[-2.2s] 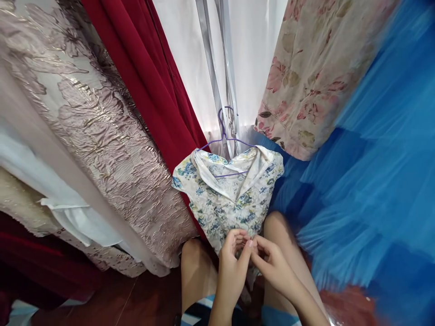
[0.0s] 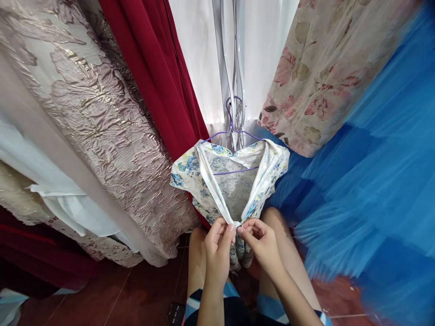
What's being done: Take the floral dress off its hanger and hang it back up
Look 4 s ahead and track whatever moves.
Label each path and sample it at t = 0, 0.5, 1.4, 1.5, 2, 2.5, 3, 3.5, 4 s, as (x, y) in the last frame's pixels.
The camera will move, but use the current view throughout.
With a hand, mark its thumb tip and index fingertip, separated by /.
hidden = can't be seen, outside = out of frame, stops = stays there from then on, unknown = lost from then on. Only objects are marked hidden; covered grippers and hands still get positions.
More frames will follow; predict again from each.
white dress with blue floral print: (231, 195) (233, 195) (232, 198) (232, 197) (232, 195) (237, 189) (236, 183) (231, 189) (245, 234)
left hand: (233, 224)/(235, 232) (241, 238)/(240, 232) (239, 234)/(240, 236) (240, 233)/(240, 235) (241, 233)/(240, 237) (227, 189)/(229, 180) (221, 137)/(225, 142) (181, 168)/(182, 176) (249, 190)/(253, 193)
right hand: (239, 228)/(242, 231) (242, 238)/(247, 244) (238, 181)/(247, 185) (236, 172)/(246, 174) (241, 147)/(248, 146) (243, 150)/(251, 157) (237, 163)/(239, 169) (244, 208)/(244, 210) (234, 209)/(230, 202)

